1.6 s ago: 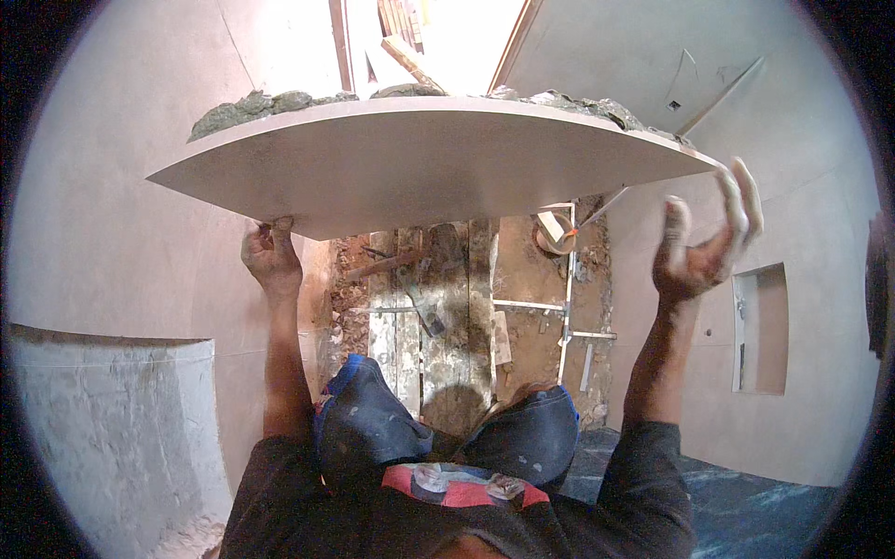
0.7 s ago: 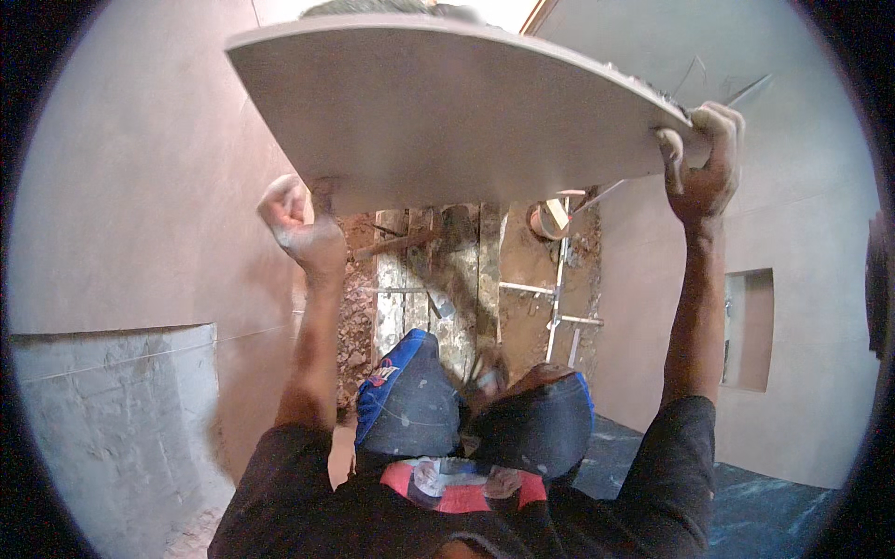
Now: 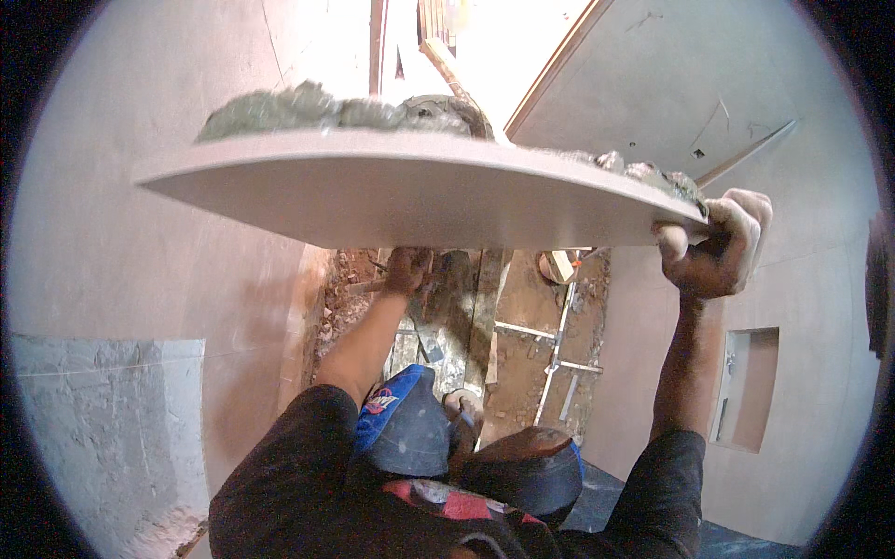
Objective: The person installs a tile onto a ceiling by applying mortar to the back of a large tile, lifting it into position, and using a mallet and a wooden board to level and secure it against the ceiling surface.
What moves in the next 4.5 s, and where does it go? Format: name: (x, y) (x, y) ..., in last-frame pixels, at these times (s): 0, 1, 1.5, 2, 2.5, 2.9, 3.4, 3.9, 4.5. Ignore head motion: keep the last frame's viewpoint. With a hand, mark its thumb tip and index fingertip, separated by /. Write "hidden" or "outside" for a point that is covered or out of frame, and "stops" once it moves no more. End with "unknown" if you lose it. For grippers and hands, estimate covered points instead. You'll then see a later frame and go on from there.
large beige tile: (434, 193) (475, 169) hidden hidden hidden hidden hidden hidden hidden
left hand: (435, 258)/(429, 253) (371, 240)/(384, 242) (251, 341)/(273, 325) unknown

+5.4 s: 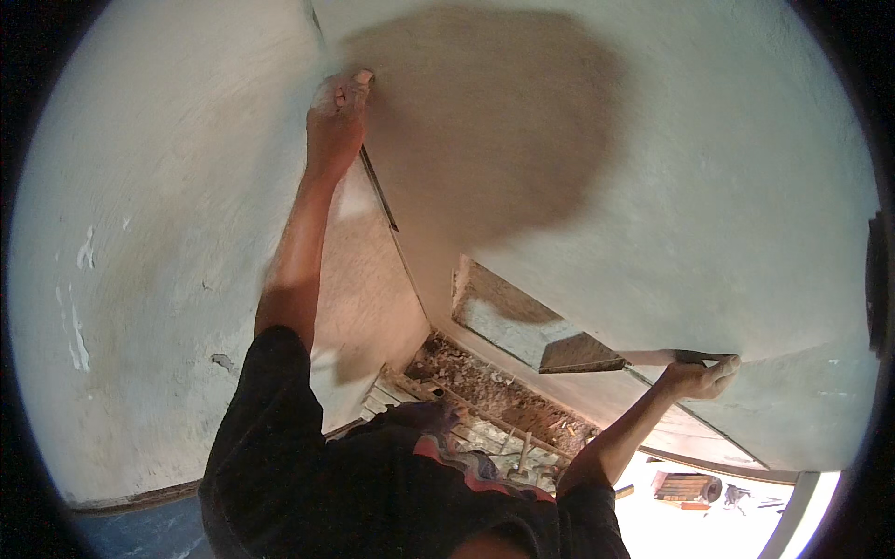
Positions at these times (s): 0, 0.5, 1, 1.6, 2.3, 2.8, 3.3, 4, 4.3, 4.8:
large beige tile: (601, 161) (604, 166) (597, 169) (597, 175) (600, 178) (584, 190) (602, 185) (707, 223) (727, 227) (724, 235)
left hand: (370, 86)/(356, 86) (370, 80)/(348, 94) (464, 230)/(375, 165) (466, 242)/(381, 167) (411, 222)/(408, 227) (400, 220)/(414, 211) (404, 218)/(398, 214) (812, 146)/(825, 133) (847, 181)/(838, 158) (867, 265)/(869, 250)
right hand: (739, 360)/(724, 352) (737, 355)/(721, 351) (738, 359)/(725, 351) (741, 360)/(728, 349) (742, 357)/(726, 346) (740, 366)/(733, 355) (719, 347)/(702, 346) (708, 325)/(691, 338) (707, 323)/(690, 338) (702, 316)/(689, 336)

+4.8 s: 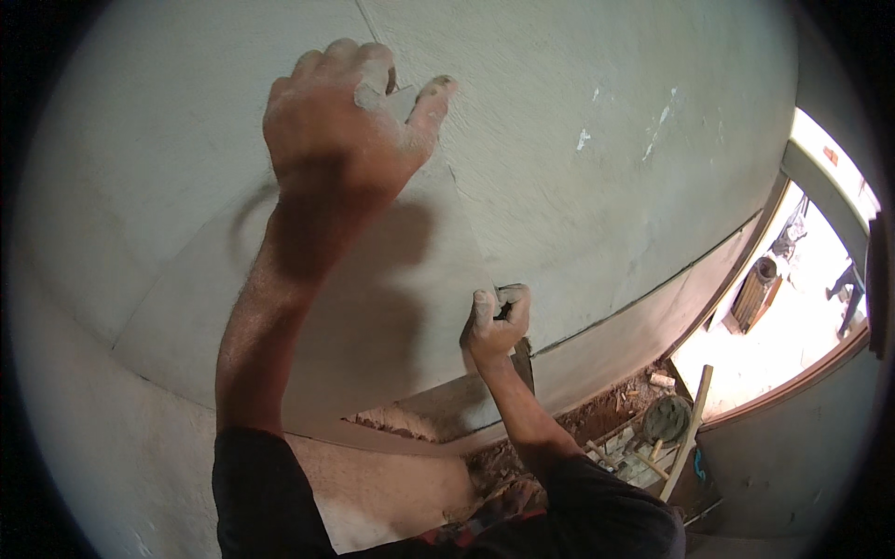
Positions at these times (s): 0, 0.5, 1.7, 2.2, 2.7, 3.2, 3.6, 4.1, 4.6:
large beige tile: (343, 279) (358, 270) (372, 273) (363, 280) (361, 282) (352, 285) (363, 285) (383, 314) (436, 322)
left hand: (422, 89)/(387, 94) (401, 78)/(371, 76) (397, 65)/(375, 75) (401, 68)/(384, 89) (399, 70)/(386, 99) (426, 52)/(432, 92) (424, 64)/(398, 98) (408, 98)/(391, 124) unknown
right hand: (476, 289)/(496, 305) (474, 289)/(494, 303) (530, 358)/(529, 355) (518, 365)/(521, 363) (507, 363)/(511, 363) (508, 362)/(513, 360) (518, 357)/(528, 343) (471, 360)/(476, 366) (471, 362)/(486, 366)

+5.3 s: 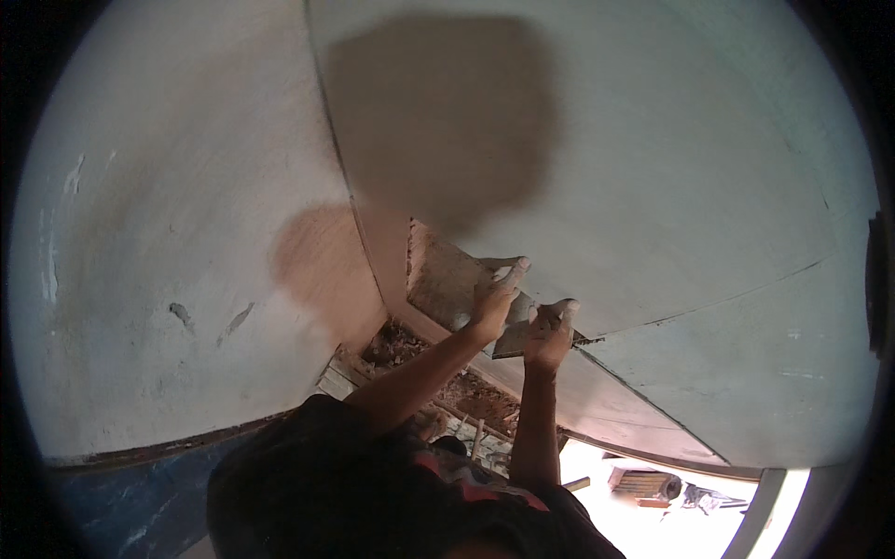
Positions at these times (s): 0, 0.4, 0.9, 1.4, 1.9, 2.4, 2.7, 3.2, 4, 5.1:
large beige tile: (587, 154) (577, 133) (574, 137) (577, 142) (571, 137) (569, 140) (555, 140) (558, 123) (562, 177) (575, 262)
left hand: (521, 270)/(522, 270) (531, 255)/(529, 257) (527, 253)/(525, 262) (527, 250)/(525, 252) (528, 245)/(526, 253) (536, 251)/(530, 257) (538, 251)/(537, 264) (538, 248)/(534, 257) (523, 250)/(525, 256) (533, 254)/(540, 248)
right hand: (555, 306)/(550, 302) (583, 305)/(563, 300) (567, 302)/(556, 301) (566, 303)/(552, 300) (562, 299)/(557, 294) (541, 327)/(549, 321) (536, 244)/(538, 241) (540, 201)/(547, 207) (544, 318)/(542, 318) (577, 283)/(576, 272)

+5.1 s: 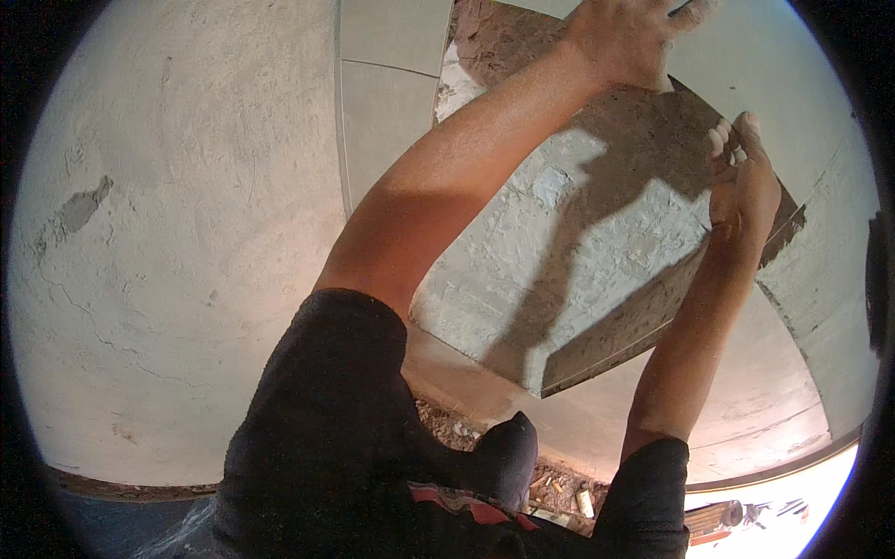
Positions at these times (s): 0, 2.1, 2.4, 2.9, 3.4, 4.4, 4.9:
large beige tile: (748, 49) (487, 4) (736, 114) (724, 44) (721, 37) outside outside
rubber mallet: hidden (515, 523) (530, 516) (561, 497) (605, 466) outside (417, 1)
left hand: (676, 77)/outside (667, 80)/outside (682, 84)/outside (675, 93)/outside (682, 94)/(699, 1) (703, 87)/(707, 9) (703, 82)/(708, 7)
right hand: (749, 118)/(732, 119) (509, 527)/(508, 527) (521, 511)/(523, 514) (571, 475)/(567, 476) (588, 482)/(583, 480) (524, 13)/outside (490, 22)/outside

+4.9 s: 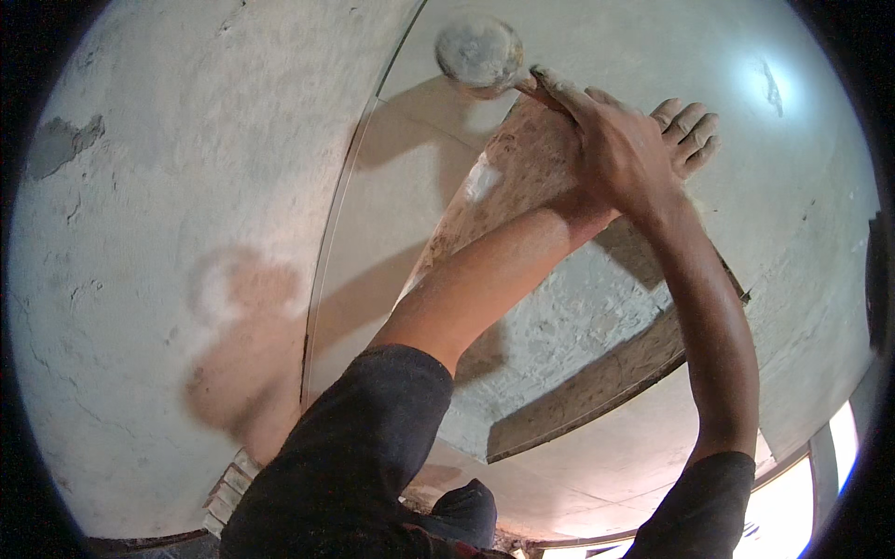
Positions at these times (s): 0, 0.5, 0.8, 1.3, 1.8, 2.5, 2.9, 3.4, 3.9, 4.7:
large beige tile: (657, 63) (658, 59) (653, 50) (694, 49) (642, 40) (636, 39) (632, 48) (699, 133) (642, 84) (670, 60)
rubber mallet: (506, 70) (484, 45) (461, 46) outside hidden hidden hidden (812, 191) (803, 219) (605, 105)
left hand: (689, 191)/(715, 135) (686, 185)/(712, 137) (632, 113)/(690, 112) (696, 192)/(715, 136) (680, 195)/(713, 142) (675, 199)/(712, 138) (673, 193)/(708, 145) (674, 191)/(713, 132) (670, 194)/(710, 137) (694, 177)/(717, 126)
right hand: (563, 115)/(535, 71) (540, 88)/(525, 51) (518, 83)/(498, 48) (543, 20)/outside outside unknown

